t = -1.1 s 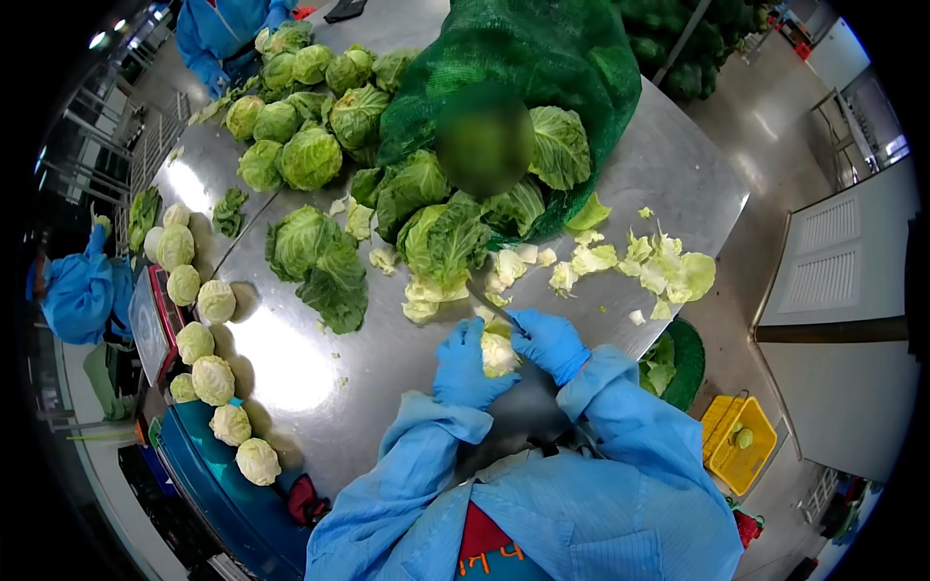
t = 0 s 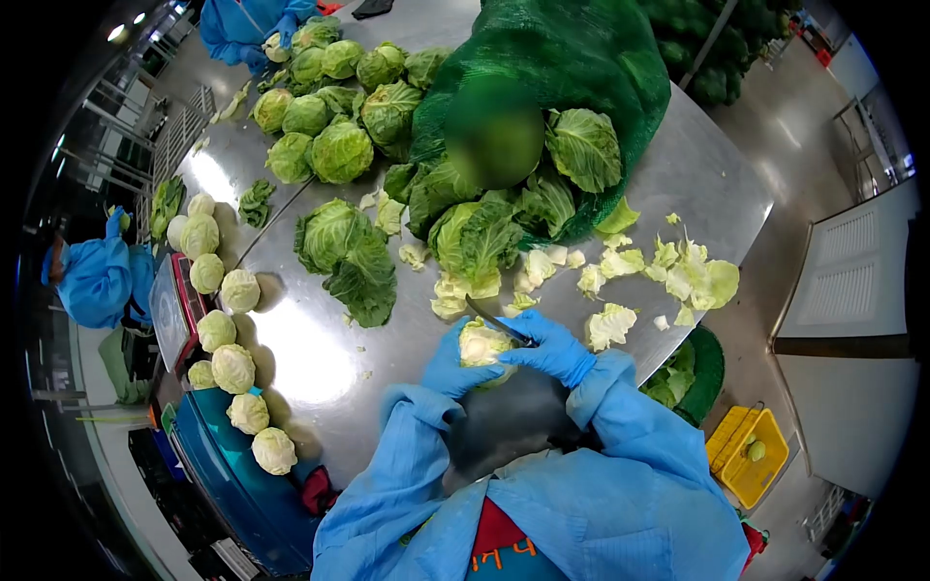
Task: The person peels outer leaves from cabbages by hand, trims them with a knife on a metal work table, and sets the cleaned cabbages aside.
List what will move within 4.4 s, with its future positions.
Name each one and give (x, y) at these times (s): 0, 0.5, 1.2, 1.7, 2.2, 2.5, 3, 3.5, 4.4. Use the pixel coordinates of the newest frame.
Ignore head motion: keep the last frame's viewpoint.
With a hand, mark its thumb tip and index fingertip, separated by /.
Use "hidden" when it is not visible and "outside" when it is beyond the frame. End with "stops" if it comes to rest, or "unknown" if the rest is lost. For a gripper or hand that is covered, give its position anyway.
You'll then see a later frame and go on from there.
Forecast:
pale green cabbage: (485, 353) (493, 345) (493, 348) (468, 388) (470, 385) (470, 383) (482, 368) (486, 362) (474, 373)
small trimming knife: (500, 324) (508, 325) (532, 323) (519, 360) (497, 342) (558, 297) (517, 360) (582, 330) (533, 328)
torn pale cabbage leaf: hidden hidden hidden hidden hidden hidden hidden (507, 360) (560, 323)
left hand: (498, 369)/(476, 321) (508, 360)/(495, 318) (503, 362)/(479, 315) (472, 424)/(451, 357) (474, 423)/(450, 356) (475, 422)/(452, 353) (488, 403)/(458, 340) (498, 392)/(461, 336) (470, 410)/(440, 340)
right hand: (503, 357)/(496, 318) (511, 344)/(510, 318) (522, 340)/(530, 310) (505, 373)/(501, 351) (500, 363)/(502, 349) (554, 324)/(565, 289) (510, 390)/(512, 361) (577, 358)/(584, 324) (505, 349)/(506, 312)

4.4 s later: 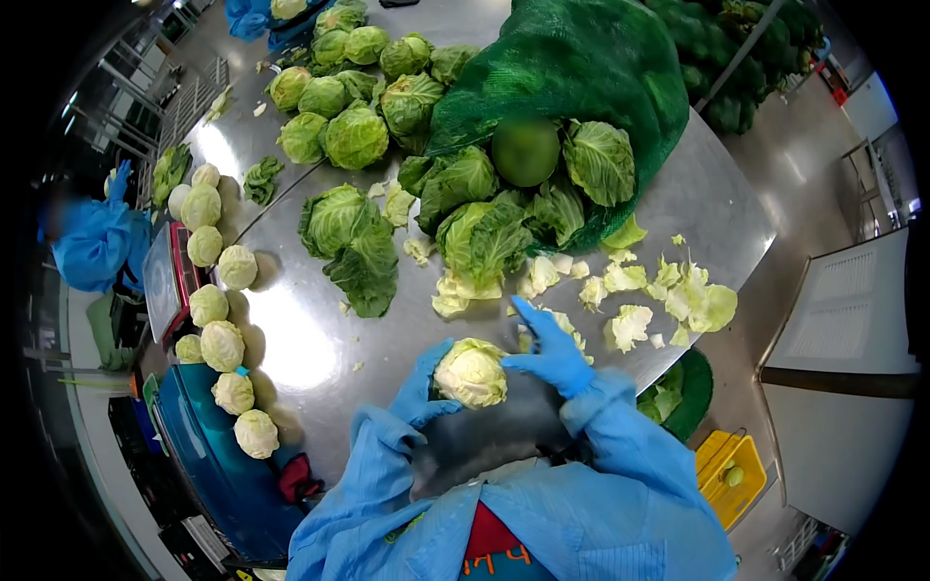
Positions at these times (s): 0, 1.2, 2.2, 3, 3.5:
pale green cabbage: (471, 373) (414, 386) (428, 399) (478, 422) (463, 400)
small trimming knife: (535, 334) (464, 375) (509, 328) (525, 328) (532, 346)
large pale cabbage leaf: hidden hidden (451, 391) (508, 361) (572, 317)
left hand: (464, 410)/(440, 337) (384, 393)/(400, 363) (379, 415)/(413, 372) (450, 419)/(471, 394) (487, 418)/(447, 370)
right hand: (506, 352)/(509, 316) (457, 396)/(460, 359) (506, 350)/(511, 326) (519, 352)/(529, 332) (527, 331)/(526, 312)

